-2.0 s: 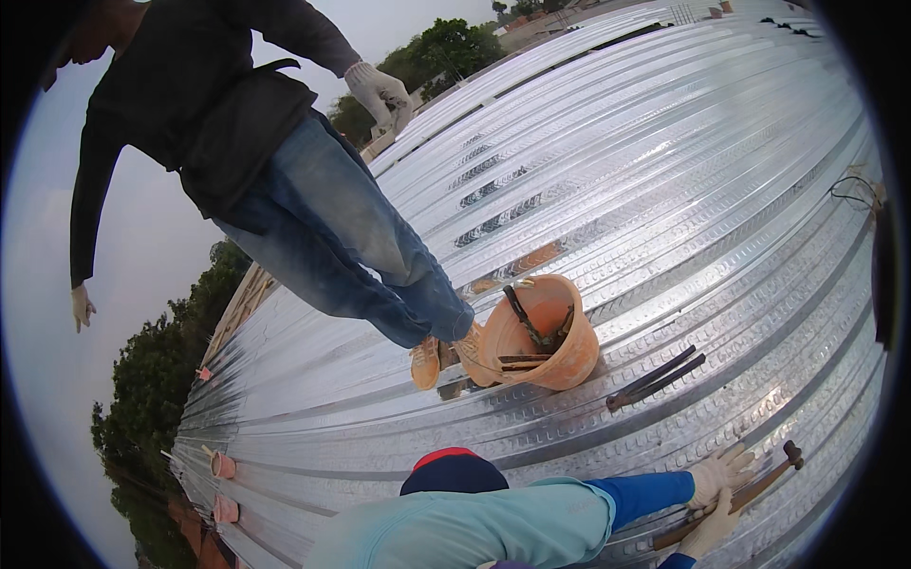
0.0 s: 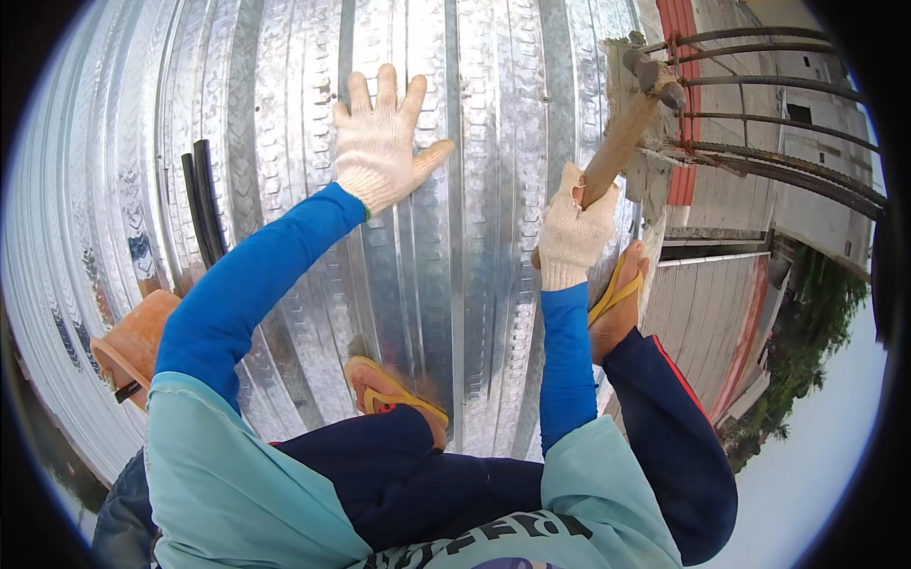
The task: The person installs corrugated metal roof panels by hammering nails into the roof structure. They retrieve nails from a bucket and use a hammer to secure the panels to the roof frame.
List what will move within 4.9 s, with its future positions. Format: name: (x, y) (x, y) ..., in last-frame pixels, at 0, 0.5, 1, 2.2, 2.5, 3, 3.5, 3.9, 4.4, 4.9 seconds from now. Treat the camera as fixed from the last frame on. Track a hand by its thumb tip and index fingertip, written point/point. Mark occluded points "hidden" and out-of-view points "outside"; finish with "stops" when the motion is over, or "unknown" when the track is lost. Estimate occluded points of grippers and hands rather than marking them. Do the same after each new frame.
wooden-handled ball-peen hammer: (609, 159) (552, 165) (550, 157) (169, 175) (265, 31) (173, 170) (187, 169) (200, 135) (188, 145) (90, 388)
orange bucket of tools and nails: (138, 346) (138, 346) (138, 346) (167, 332) (174, 331) (162, 364) (157, 377) (188, 379) (270, 537) outside
left hand: (443, 145)/(416, 82) (445, 140)/(418, 77) (444, 138)/(412, 75) (193, 426)/(206, 399) (195, 419)/(191, 405) (180, 451)/(179, 436) (151, 450)/(154, 429) (135, 480)/(133, 451) outside outside
right hand: (557, 173)/(566, 183) (534, 170)/(548, 188) (531, 166)/(536, 184) (156, 120)/(126, 143) (311, 49)/(311, 25) (176, 151)/(168, 154) (188, 149)/(176, 153) (200, 123)/(190, 129) (167, 132)/(164, 138) (72, 387)/(69, 378)

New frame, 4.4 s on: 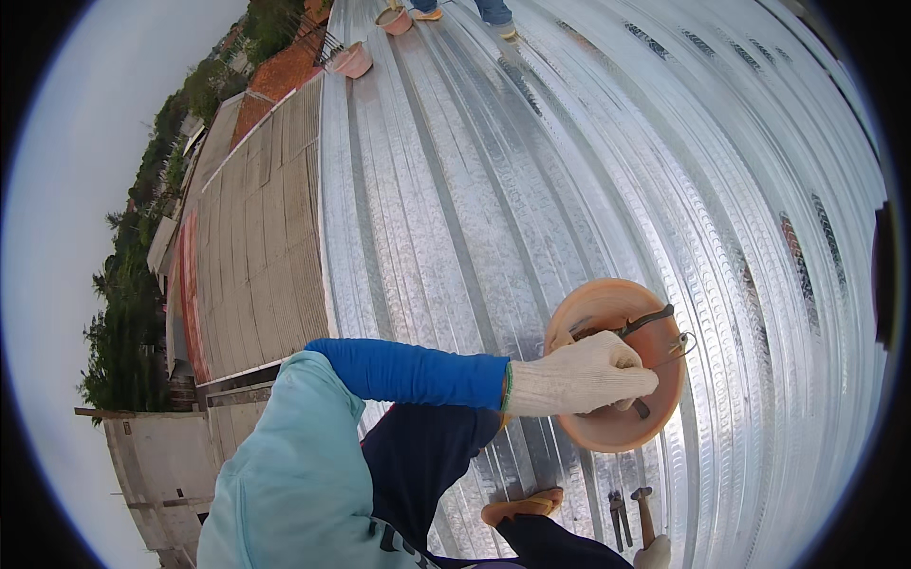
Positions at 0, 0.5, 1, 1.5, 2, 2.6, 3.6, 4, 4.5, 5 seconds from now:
wooden-handled ball-peen hammer: (646, 526) (664, 549) (753, 284) (685, 25) (605, 23) outside outside outside outside outside
orange bucket of tools and nails: (615, 364) (372, 293) (242, 362) (342, 366) (314, 192) (285, 64) (373, 2) outside outside outside
left hand: (656, 385)/(615, 408) (358, 317)/(362, 349) (216, 347)/(221, 375) (254, 376)/(273, 399) (251, 196)/(269, 200) (245, 69)/(257, 69) outside outside outside outside
right hand: (652, 539)/(663, 529) (662, 564)/(669, 561) (720, 437)/(723, 435) (701, 42)/(703, 44) (614, 24)/(626, 31) outside outside outside outside outside

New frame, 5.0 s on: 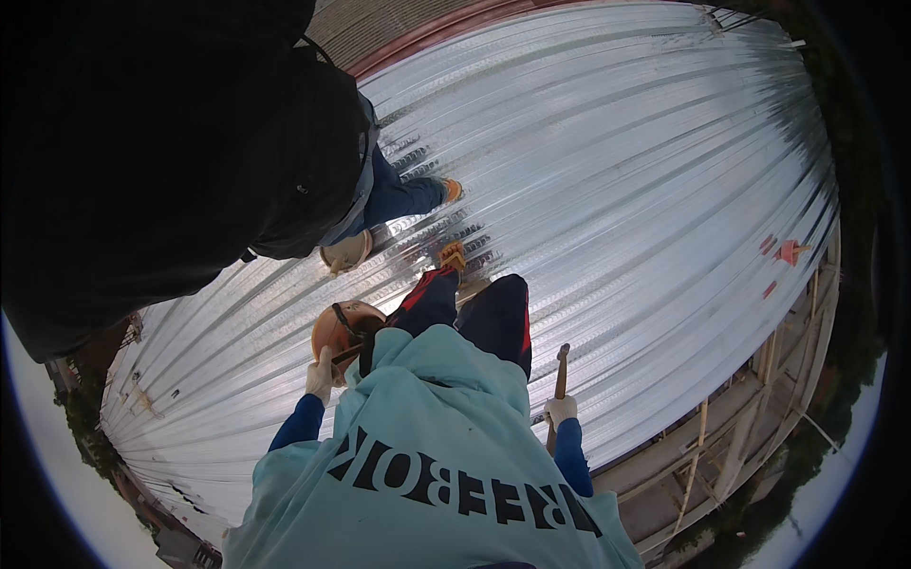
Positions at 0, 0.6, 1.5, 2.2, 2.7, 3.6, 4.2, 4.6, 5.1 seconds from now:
wooden-handled ball-peen hammer: (559, 388) (674, 235) (593, 36) outside outside outside (477, 11) (422, 69) (423, 82)
orange bucket of tools and nails: (349, 339) (443, 306) (504, 196) (490, 117) (496, 118) (430, 90) (422, 119) (400, 117) (413, 135)
left hand: (326, 346)/(335, 373) (409, 332)/(430, 355) (498, 223)/(527, 234) (490, 146)/(522, 147) (495, 147)/(526, 145) (432, 102)/(461, 106) (421, 133)/(448, 131) (404, 127)/(429, 121) (418, 150)/(441, 137)
right hand: (547, 403)/(548, 406) (672, 248)/(673, 252) (606, 42)/(608, 43) outside outside outside (490, 3)/(489, 2) (433, 56)/(429, 57) (432, 78)/(429, 78)

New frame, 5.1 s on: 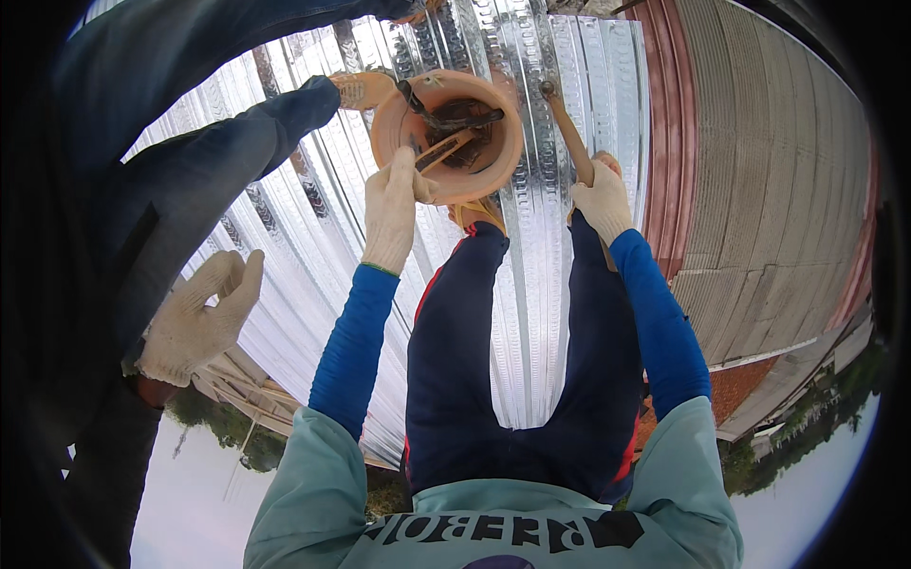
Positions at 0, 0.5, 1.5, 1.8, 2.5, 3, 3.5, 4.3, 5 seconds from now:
wooden-handled ball-peen hammer: (581, 164) (507, 113) (459, 67) (499, 57) (631, 129) (638, 131) (649, 108) (647, 113) (655, 108)
orange bucket of tools and nails: (447, 137) (386, 161) (399, 154) stops
thin metal nail: hidden hidden (467, 98) (500, 85) (604, 145) (624, 136) (621, 100) (632, 93) (628, 88)
left hand: (399, 147)/(416, 195) (354, 195)/(374, 229) (393, 130)/(395, 128) (402, 119)/(402, 119) (571, 139)/(580, 128) (599, 139)/(601, 135) (611, 100)/(609, 96) (620, 94)/(617, 94) (618, 85)/(616, 84)
right hand: (578, 186)/(583, 177) (493, 130)/(501, 128) (465, 93)/(471, 80) (505, 87)/(514, 76) (611, 150)/(616, 155) (618, 141)/(620, 147) (634, 111)/(649, 111) (635, 113)/(642, 118) (637, 104)/(642, 105)

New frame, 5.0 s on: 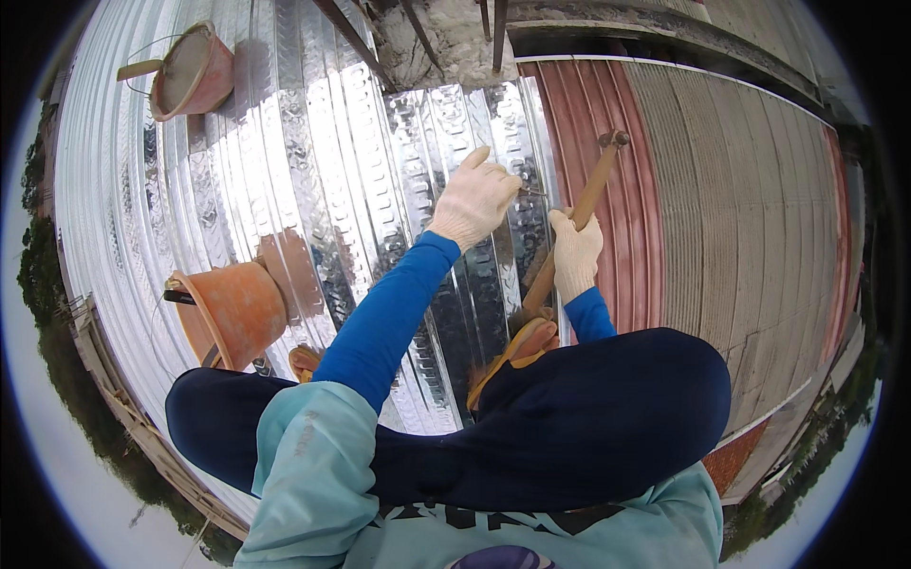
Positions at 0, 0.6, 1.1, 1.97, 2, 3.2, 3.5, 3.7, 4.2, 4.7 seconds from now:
wooden-handled ball-peen hammer: (581, 213) (576, 175) (575, 149) (570, 97) (566, 91) (565, 88) (543, 81) (541, 82) (536, 78) (586, 124)
thin metal nail: (531, 192) (532, 179) (530, 156) (525, 112) (524, 109) (500, 97) (493, 95) (493, 97) (500, 90) (514, 95)
left hand: (514, 190)/(512, 189) (513, 186)/(515, 176) (520, 160)/(520, 152) (516, 119)/(513, 120) (518, 117)/(514, 118) (483, 106)/(481, 97) (478, 106)/(476, 94) (480, 106)/(478, 97) (495, 104)/(490, 98) (510, 99)/(506, 98)
right hand: (552, 213)/(562, 214) (550, 187)/(558, 182) (536, 161)/(547, 158) (529, 103)/(543, 102) (528, 102)/(541, 100) (529, 89)/(541, 89) (511, 88)/(526, 89) (510, 86)/(525, 90) (504, 88)/(523, 87) (552, 135)/(563, 136)

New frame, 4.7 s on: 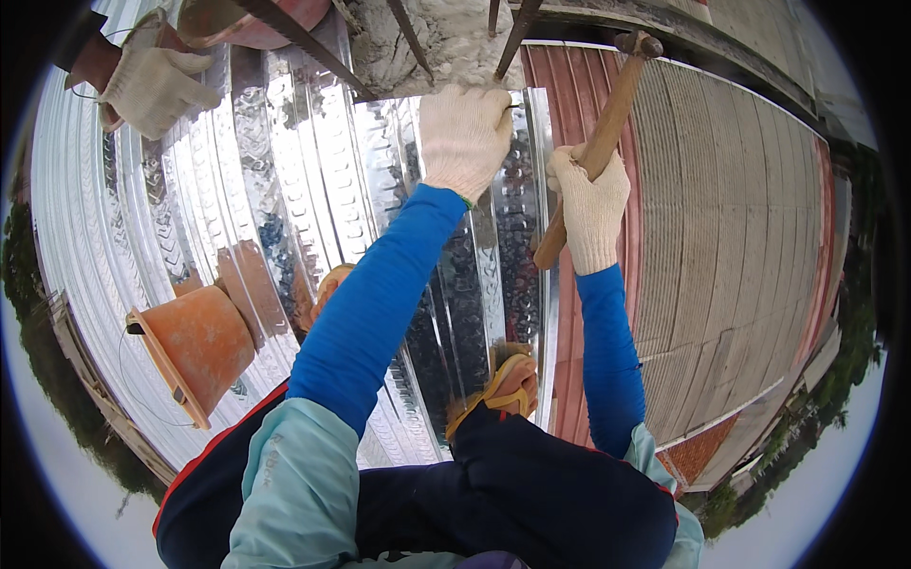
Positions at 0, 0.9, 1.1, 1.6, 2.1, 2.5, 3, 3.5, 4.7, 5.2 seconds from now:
wooden-handled ball-peen hammer: (595, 149) (562, 175) (560, 176) (567, 174) (565, 174) (583, 183) (543, 193) (563, 226) (568, 204) (568, 184)
thin metal nail: (512, 105) hidden hidden (523, 101) (487, 103) (502, 101) (490, 97) (498, 102) (499, 101) (507, 103)
left hand: (507, 110)/(502, 108) (514, 102)/(506, 92) (514, 101)/(505, 91) (518, 110)/(511, 100) (478, 100)/(466, 95) (493, 101)/(479, 97) (481, 100)/(475, 98) (489, 110)/(485, 103) (502, 111)/(495, 107) (509, 112)/(501, 107)
right hand: (554, 159)/(565, 159) (533, 186)/(551, 190) (533, 183)/(552, 185) (538, 186)/(556, 184) (537, 183)/(555, 180) (551, 192)/(568, 192) (515, 216)/(537, 198) (532, 244)/(549, 230) (544, 222)/(559, 210) (552, 215)/(573, 185)

